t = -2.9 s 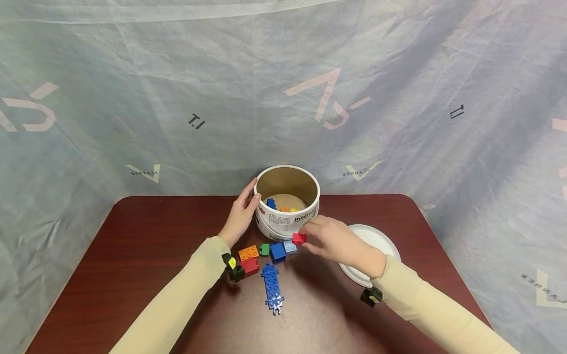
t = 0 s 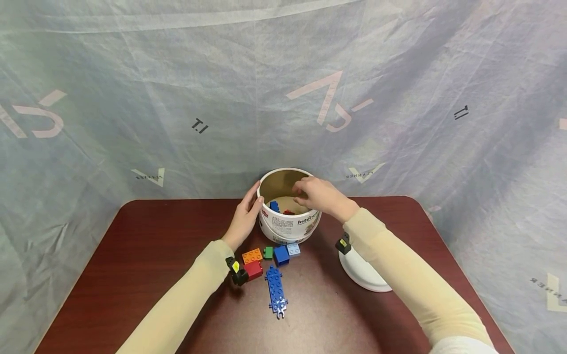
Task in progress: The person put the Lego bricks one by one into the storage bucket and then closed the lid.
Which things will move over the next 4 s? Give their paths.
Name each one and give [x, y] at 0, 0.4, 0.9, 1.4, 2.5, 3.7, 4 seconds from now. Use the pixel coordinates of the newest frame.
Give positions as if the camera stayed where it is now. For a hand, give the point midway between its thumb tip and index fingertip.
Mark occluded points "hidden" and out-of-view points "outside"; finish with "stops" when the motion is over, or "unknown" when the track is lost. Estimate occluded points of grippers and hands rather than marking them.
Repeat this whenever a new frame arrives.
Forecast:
light blue Lego brick: [293, 250] [293, 250] [293, 250] [293, 250] [293, 250] [297, 258] [300, 260]
right hand: [295, 198] [297, 201] [306, 207] [314, 216] [302, 255] [300, 260] [304, 260]

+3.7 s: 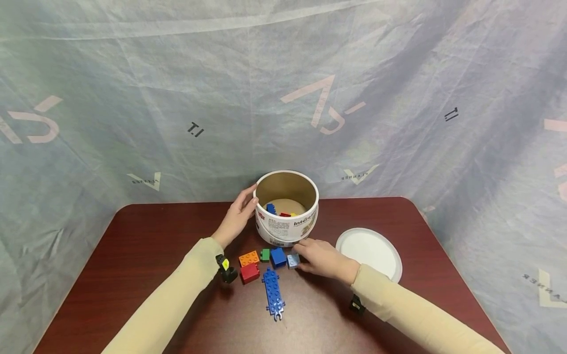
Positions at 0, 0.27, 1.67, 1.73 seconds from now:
light blue Lego brick: [293, 260] [296, 261] [302, 217] hidden
right hand: [297, 262] [300, 262] [306, 221] unknown

